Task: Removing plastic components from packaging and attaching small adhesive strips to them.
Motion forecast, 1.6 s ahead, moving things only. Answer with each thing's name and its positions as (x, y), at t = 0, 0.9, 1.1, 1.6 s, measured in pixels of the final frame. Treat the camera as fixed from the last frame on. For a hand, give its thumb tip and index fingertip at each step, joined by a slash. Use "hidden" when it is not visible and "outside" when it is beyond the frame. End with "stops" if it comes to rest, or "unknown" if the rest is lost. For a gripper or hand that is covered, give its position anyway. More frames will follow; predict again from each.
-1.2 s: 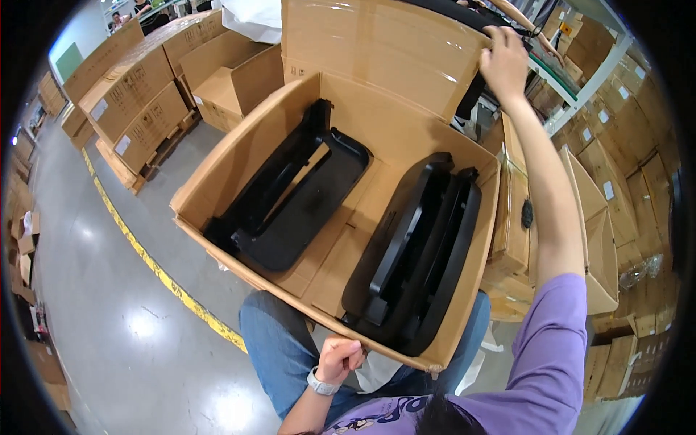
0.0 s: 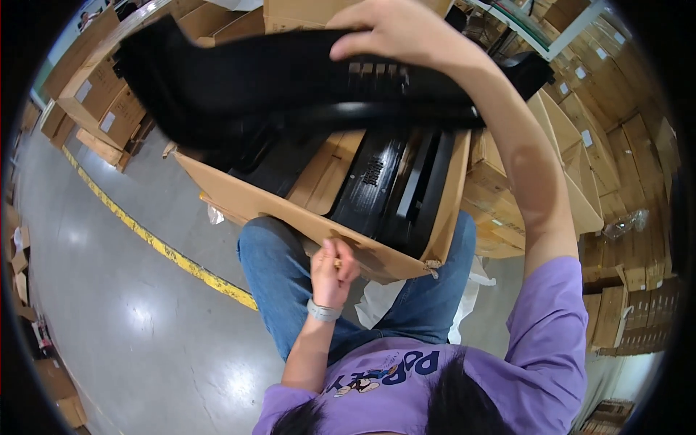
black curved plastic panel: (326, 85) (380, 228) hidden hidden
left hand: (322, 239)/(346, 258) (289, 258)/(300, 238) unknown
right hand: (342, 55)/(342, 35) (549, 128)/(544, 150) (553, 199)/(551, 196) (474, 178)/(471, 171)

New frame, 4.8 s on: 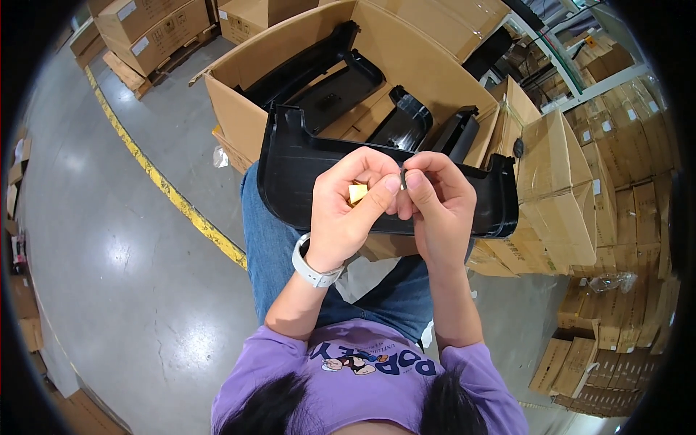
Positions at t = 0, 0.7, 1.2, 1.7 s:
small dark adhesive strip: (402, 178) (403, 176) (397, 168) (414, 160)
bunch of yellow backing papers: (357, 194) (364, 193) (367, 190) (318, 176)
left hand: (397, 180)/(397, 180) (397, 181)/(393, 181) (396, 175)/(388, 185) (337, 147)/(340, 169)
right hand: (410, 175)/(405, 167) (405, 187)/(403, 176) (398, 186)/(395, 179) (434, 163)/(425, 168)

